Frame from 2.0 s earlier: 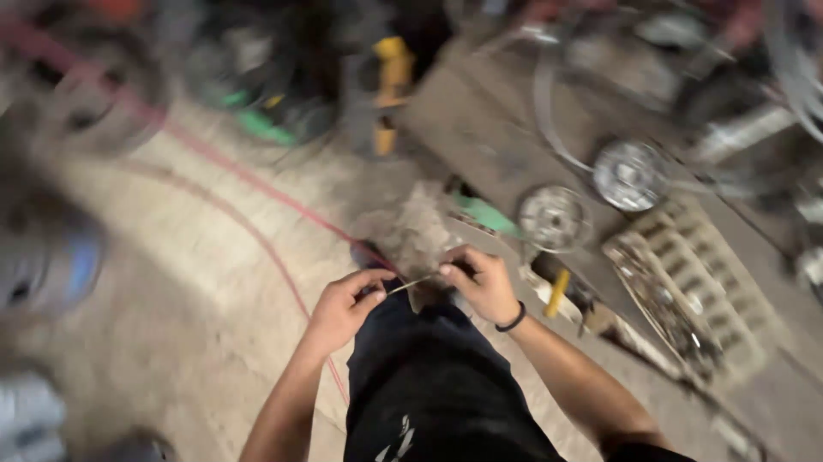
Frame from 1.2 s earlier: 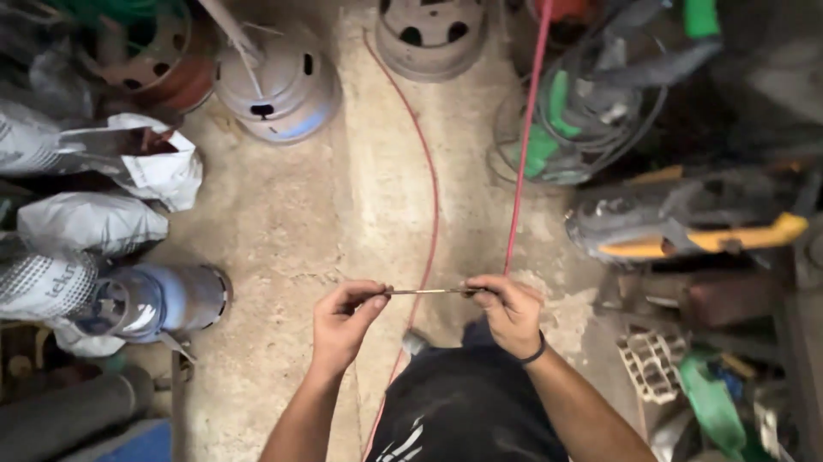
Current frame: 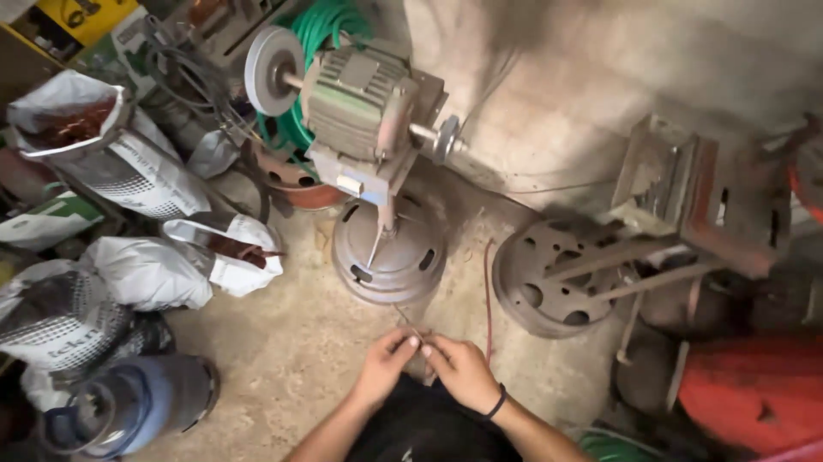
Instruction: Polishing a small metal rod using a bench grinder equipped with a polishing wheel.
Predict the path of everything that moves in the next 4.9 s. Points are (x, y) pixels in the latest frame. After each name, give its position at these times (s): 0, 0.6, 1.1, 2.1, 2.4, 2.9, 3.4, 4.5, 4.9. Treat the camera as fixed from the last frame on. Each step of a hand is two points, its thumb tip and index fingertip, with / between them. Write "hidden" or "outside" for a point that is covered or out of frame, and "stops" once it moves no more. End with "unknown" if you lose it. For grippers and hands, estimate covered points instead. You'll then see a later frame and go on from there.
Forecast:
thin metal rod: (411, 326) (460, 189) (460, 164) (439, 159) (442, 161) (463, 169) (439, 158) (440, 164) (439, 165)
left hand: (415, 338)/(424, 332) (473, 191)/(478, 189) (475, 166)/(485, 166) (453, 162)/(459, 167) (459, 159)/(467, 168) (475, 167)/(481, 180) (457, 155)/(462, 169) (458, 162)/(465, 177) (458, 163)/(460, 179)
right hand: (425, 347)/(419, 343) (479, 194)/(471, 198) (484, 169)/(475, 176) (458, 162)/(448, 169) (465, 168)/(456, 175) (483, 168)/(473, 173) (459, 166)/(449, 171) (467, 172)/(456, 174) (464, 177)/(454, 177)

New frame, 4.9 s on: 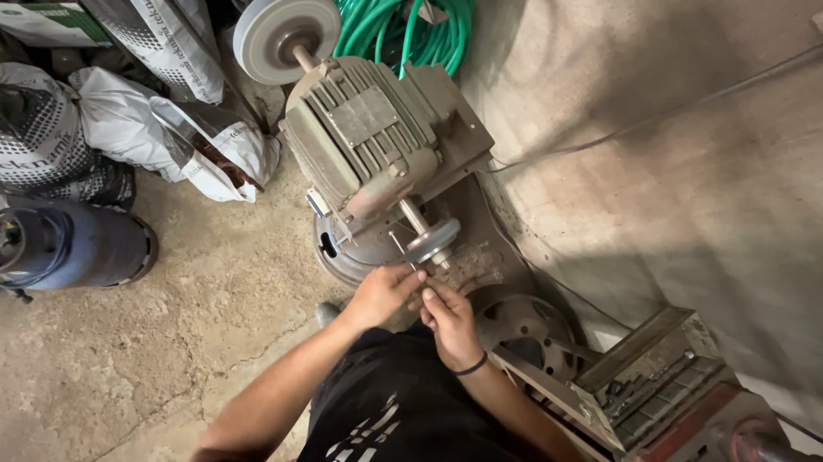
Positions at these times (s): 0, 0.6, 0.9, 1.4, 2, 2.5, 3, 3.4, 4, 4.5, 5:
thin metal rod: (409, 258) (413, 270) (405, 255) (420, 284) (407, 257) (414, 277) (428, 287) (416, 288) (408, 258) (417, 286) (420, 300)
left hand: (424, 275)/(420, 287) (429, 282)/(442, 289) (418, 267)/(416, 283) (431, 291)/(438, 303) (425, 271)/(427, 285) (433, 288)/(436, 301) (437, 285)/(453, 284) (427, 285)/(442, 288) (431, 266)/(431, 278) (444, 304)/(437, 315) (418, 297)/(432, 281)
right hand: (424, 291)/(419, 276) (430, 306)/(426, 284) (418, 291)/(417, 268) (435, 321)/(430, 296) (424, 294)/(419, 277) (432, 312)/(428, 291) (422, 310)/(417, 327) (418, 313)/(413, 320) (425, 292)/(414, 284) (443, 319)/(430, 323) (442, 330)/(426, 332)

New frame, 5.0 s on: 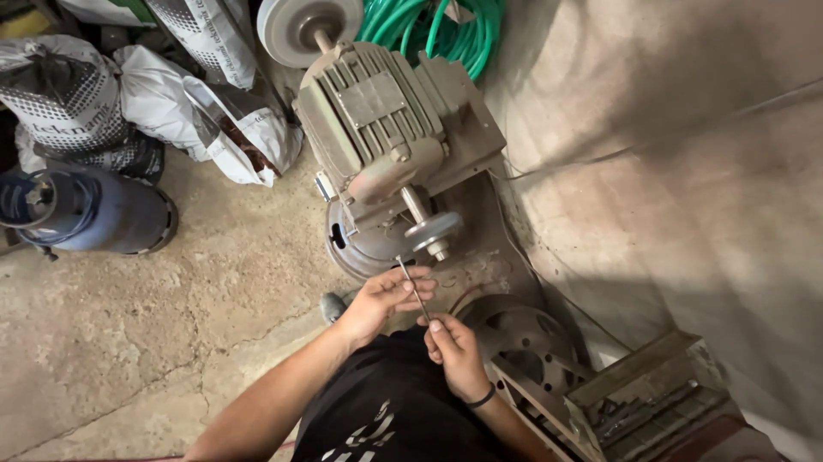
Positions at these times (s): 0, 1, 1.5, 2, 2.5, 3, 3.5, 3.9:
left hand: (411, 284)/(428, 271) (423, 273)/(411, 280) (413, 266)/(423, 268) (415, 270)/(419, 273) (418, 271)/(404, 277) (418, 267)/(415, 272) stops
right hand: (433, 321)/(417, 322) (425, 318)/(414, 316) (422, 319)/(413, 321) (421, 319)/(411, 319) (413, 324)/(404, 322) (405, 306)/(406, 309) (401, 302)/(403, 306) (398, 304)/(402, 308)

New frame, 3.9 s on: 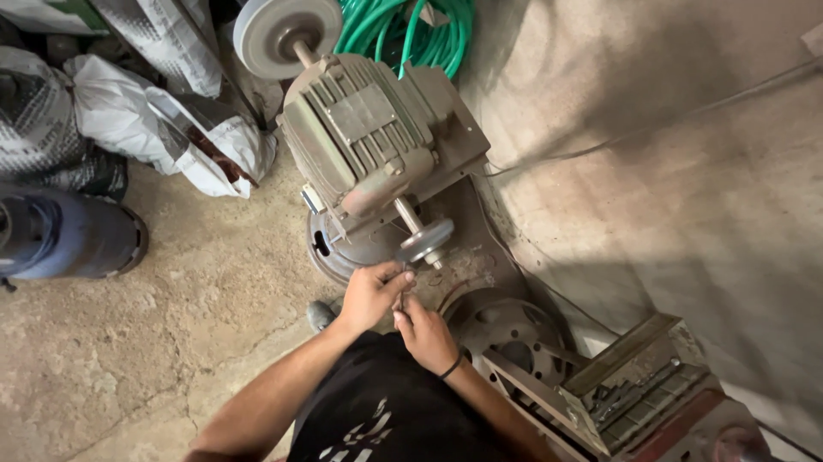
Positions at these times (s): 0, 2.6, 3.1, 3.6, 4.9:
thin metal rod: (400, 289) outside outside outside (408, 292)
left hand: (410, 278)/(408, 281) outside outside outside (409, 303)/(420, 305)

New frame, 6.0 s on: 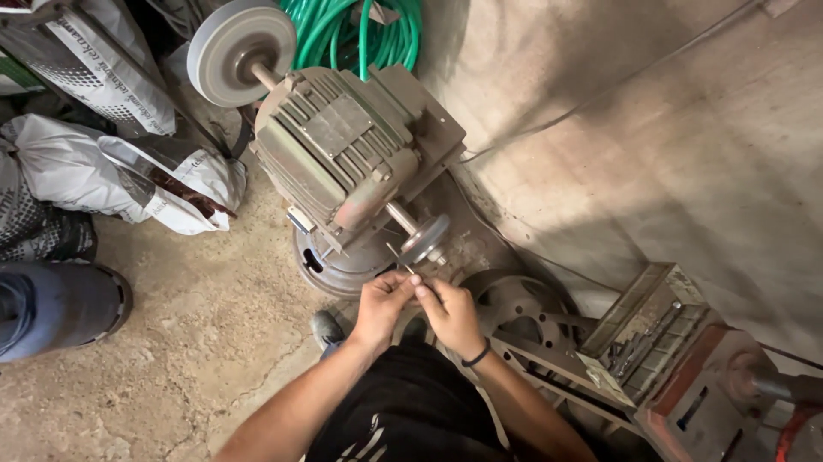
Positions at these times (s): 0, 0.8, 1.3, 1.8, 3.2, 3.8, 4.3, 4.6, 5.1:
thin metal rod: (408, 267) (402, 261) (421, 284) (407, 268) (412, 264) (423, 283) (412, 272) (409, 270) (426, 289)
left hand: (418, 276)/(422, 282) (411, 266)/(412, 270) (433, 289)/(430, 295) (424, 275)/(420, 282) (414, 269)/(418, 268) (426, 286)/(428, 285) (419, 275)/(416, 277) (416, 272)/(413, 272) (432, 291)/(446, 286)
right hand: (416, 285)/(412, 292) (407, 283)/(404, 279) (436, 296)/(436, 325) (420, 291)/(418, 308) (421, 284)/(413, 284) (433, 298)/(427, 312) (416, 295)/(423, 312) (411, 293)/(420, 308) (431, 311)/(433, 336)

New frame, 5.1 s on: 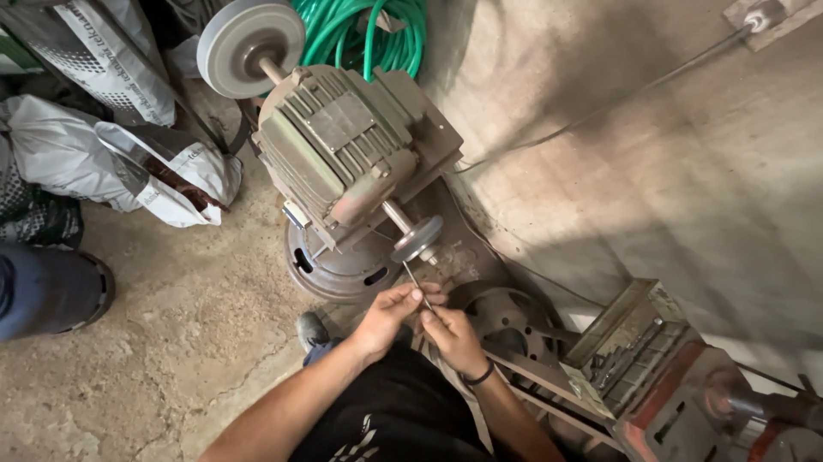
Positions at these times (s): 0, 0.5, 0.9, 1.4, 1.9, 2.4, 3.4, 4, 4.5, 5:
thin metal rod: (418, 287) (401, 264) (375, 270) (330, 365) outside outside outside outside outside hidden
left hand: (423, 290)/(437, 286) (406, 268)/(406, 274) (379, 284)/(381, 276) outside outside outside outside outside outside outside
right hand: (421, 310)/(422, 335) (403, 291)/(404, 304) (393, 303)/(390, 306) (328, 431)/(320, 426) outside outside outside outside outside outside

